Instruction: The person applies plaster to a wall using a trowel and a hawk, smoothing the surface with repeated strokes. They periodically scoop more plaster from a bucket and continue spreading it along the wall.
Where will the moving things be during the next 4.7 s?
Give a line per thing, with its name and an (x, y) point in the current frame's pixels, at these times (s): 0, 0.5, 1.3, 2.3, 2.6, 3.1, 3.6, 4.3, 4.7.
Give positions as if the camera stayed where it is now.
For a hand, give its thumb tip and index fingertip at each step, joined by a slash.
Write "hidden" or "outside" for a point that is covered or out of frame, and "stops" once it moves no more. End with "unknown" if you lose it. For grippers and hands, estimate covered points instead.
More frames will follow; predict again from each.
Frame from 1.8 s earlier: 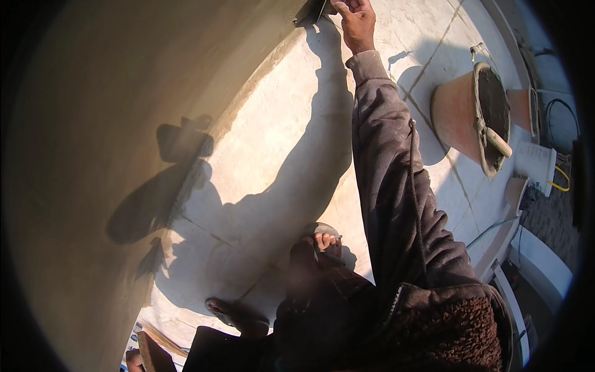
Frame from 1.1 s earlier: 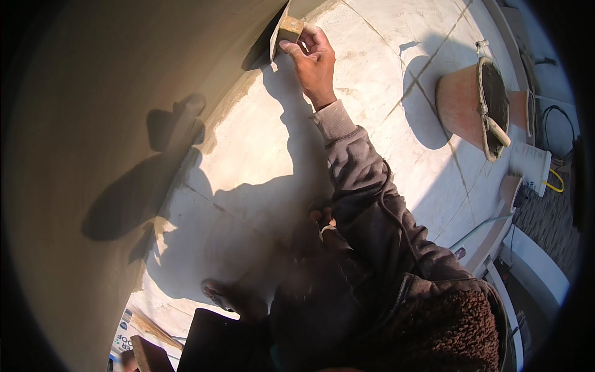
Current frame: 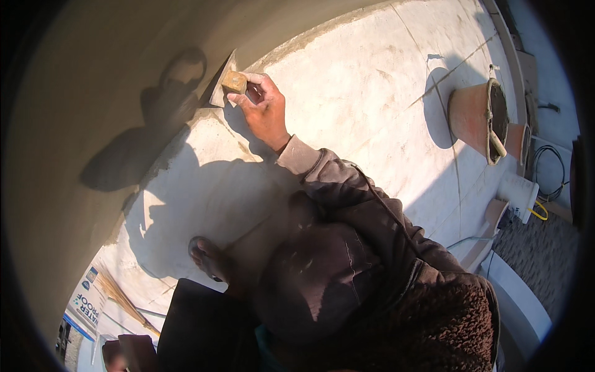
steel trowel with wooden handle: (230, 81) (289, 94) (201, 77) (272, 52) (227, 82) (169, 137) (132, 181) (252, 63) (181, 123)
red-faced rectangular plaster hawk: (137, 354) (201, 313) (219, 337) (185, 356) (172, 358) (164, 356) stops
left hand: (140, 366)/(117, 334) (205, 323)/(178, 304) (226, 344)/(200, 340) (196, 360)/(175, 350) (182, 364)/(162, 350) (174, 363)/(153, 348) (174, 367)/(155, 352) (174, 361)/(155, 346) (173, 364)/(155, 352)
right hand: (232, 97)/(240, 77) (298, 89)/(293, 82) (211, 69)/(236, 59) (268, 60)/(283, 43) (223, 96)/(236, 76) (167, 150)/(173, 134) (136, 194)/(138, 180) (247, 74)/(264, 57) (179, 137)/(187, 118)

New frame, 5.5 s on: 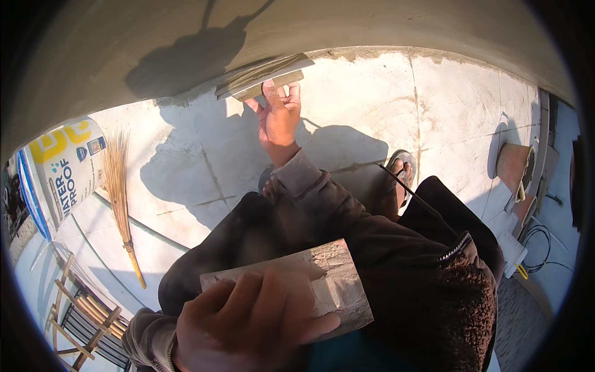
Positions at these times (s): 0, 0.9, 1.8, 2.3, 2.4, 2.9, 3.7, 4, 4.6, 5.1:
steel trowel with wooden handle: (266, 77) (189, 110) (249, 56) (388, 49) (417, 65) (380, 33) (330, 61) (395, 16) (423, 31) (250, 40)
red-faced rectangular plaster hawk: (293, 296) (285, 298) (326, 279) (340, 276) (341, 276) (322, 291) (299, 297) (307, 290) (305, 292) (296, 300)
left hand: (328, 307)/(289, 287) (323, 307)/(280, 289) (362, 283)/(322, 265) (374, 279)/(344, 261) (367, 281)/(343, 264) (354, 301)/(315, 279) (329, 308)/(292, 288) (330, 302)/(304, 278) (322, 311)/(296, 286) (321, 313)/(290, 290)
right hand: (264, 82)/(274, 72) (199, 109)/(190, 103) (272, 56)/(255, 57) (402, 53)/(392, 47) (423, 64)/(426, 63) (366, 42)/(385, 36) (333, 60)/(335, 53) (426, 25)/(421, 20) (414, 39)/(429, 32) (246, 60)/(267, 37)

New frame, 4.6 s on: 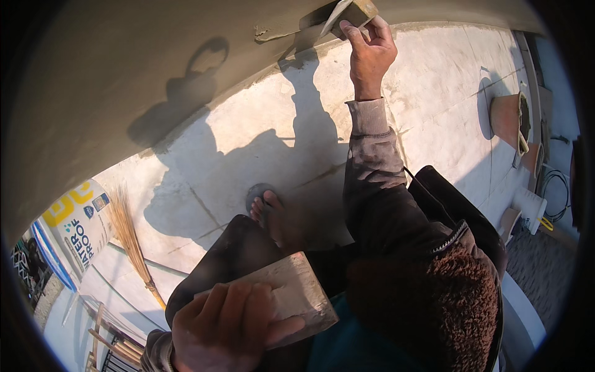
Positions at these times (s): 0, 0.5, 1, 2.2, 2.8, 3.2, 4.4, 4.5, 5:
steel trowel with wooden handle: (351, 13) (191, 87) (134, 161) (188, 96) (131, 160) (233, 95) hidden hidden (110, 260)
red-faced rectangular plaster hawk: (270, 302) (261, 310) (259, 308) (255, 307) (233, 304) (269, 309) (156, 330) (153, 331) (99, 288)
left hand: (292, 318)/(257, 298) (287, 321)/(251, 301) (287, 317)/(252, 296) (278, 318)/(242, 300) (250, 310)/(220, 295) (263, 300)/(228, 252) (168, 333)/(95, 298) (153, 333)/(95, 294) (106, 265)/(78, 246)
right hand: (344, 25)/(358, 11) (194, 104)/(202, 79) (150, 168)/(148, 147) (193, 116)/(201, 95) (141, 173)/(142, 159) (255, 111)/(246, 73) unknown

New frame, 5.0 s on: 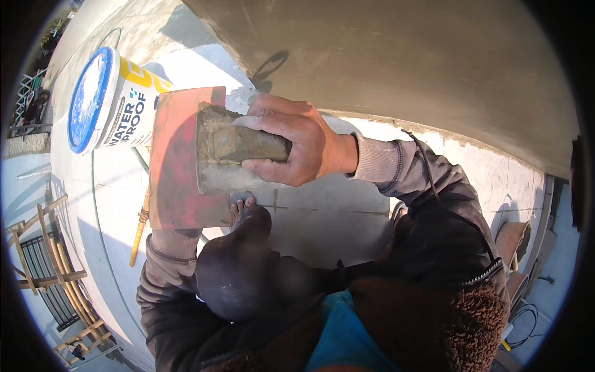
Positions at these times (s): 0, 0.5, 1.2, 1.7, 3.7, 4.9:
steel trowel with wooden handle: (237, 146) (294, 153) (228, 147) (390, 144) (306, 119) (308, 117)
red-faced rectangular plaster hawk: (184, 158) (175, 117) (165, 155) (189, 133) (151, 166) (153, 166)
left hand: (227, 145)/(213, 102) (189, 109)/(184, 83) (150, 162)/(162, 139) (169, 146)/(178, 115) (139, 170)/(151, 147) (139, 170)/(154, 151)
right hand: (255, 165)/(243, 127) (311, 147)/(293, 130) (250, 135)/(215, 132) (398, 129)/(406, 80) (311, 117)/(319, 119) (312, 117)/(321, 123)

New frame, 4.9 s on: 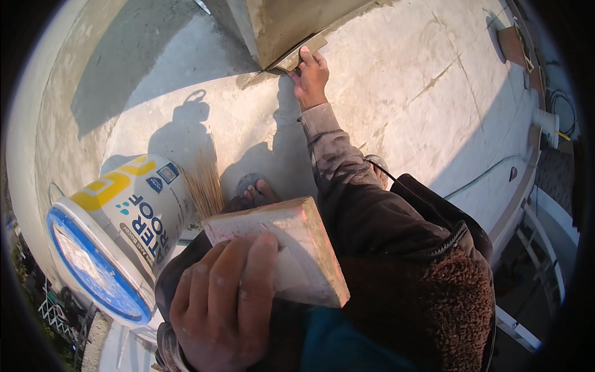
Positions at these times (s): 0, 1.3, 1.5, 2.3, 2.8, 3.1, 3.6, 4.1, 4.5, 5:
steel trowel with wooden handle: (297, 53) (378, 16) (371, 16) (291, 36) (243, 76) (303, 57) (303, 44) (321, 10) (337, 27) (404, 13)
red-faced rectangular plaster hawk: (277, 253) (287, 254) (288, 251) (288, 254) (287, 257) (289, 262) (275, 269) (281, 266) (286, 266) (290, 256)
left hand: (258, 277)/(258, 238) (277, 276)/(275, 236) (274, 271)/(271, 230) (274, 275)/(267, 233) (267, 278)/(274, 241) (281, 283)/(279, 245) (276, 291)/(283, 256) (275, 275)/(281, 249) (285, 289)/(292, 255) (279, 286)/(285, 249)
right hand: (305, 49)/(311, 50) (378, 16)/(384, 11) (367, 22)/(380, 15) (289, 50)/(300, 35) (251, 88)/(262, 70) (314, 54)/(315, 49) (313, 39)/(311, 36) (343, 6)/(336, 2) (347, 19)/(343, 18) (401, 11)/(407, 7)

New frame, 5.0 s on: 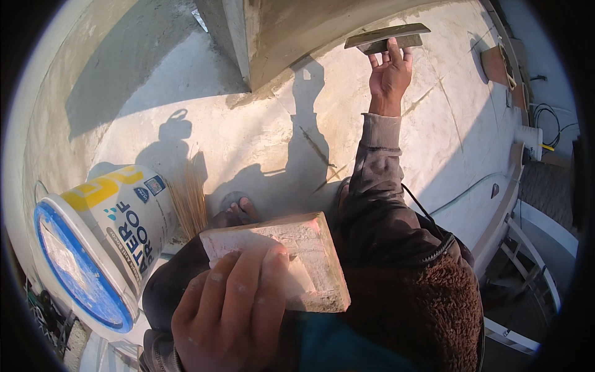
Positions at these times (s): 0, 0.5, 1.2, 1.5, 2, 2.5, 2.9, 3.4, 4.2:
steel trowel with wooden handle: (388, 38) (367, 19) (243, 81) (275, 74) (292, 81) (287, 73) (298, 56) (362, 31) (381, 24)
red-faced rectangular plaster hawk: (277, 262) (271, 267) (291, 272) (299, 274) (289, 275) (280, 279) (276, 282) (279, 285) (290, 272)
left hand: (267, 292)/(272, 254) (263, 292)/(255, 249) (281, 293)/(281, 251) (287, 296)/(290, 257) (279, 295)/(281, 264) (276, 301)/(277, 270) (283, 299)/(286, 268) (278, 309)/(284, 274) (281, 294)/(281, 254)
right hand: (385, 36)/(391, 32) (360, 23)/(369, 17) (243, 101)/(256, 80) (264, 90)/(277, 75) (297, 83)/(303, 79) (293, 70)/(296, 68) (311, 50)/(311, 48) (382, 37)/(370, 23) (388, 20)/(394, 15)

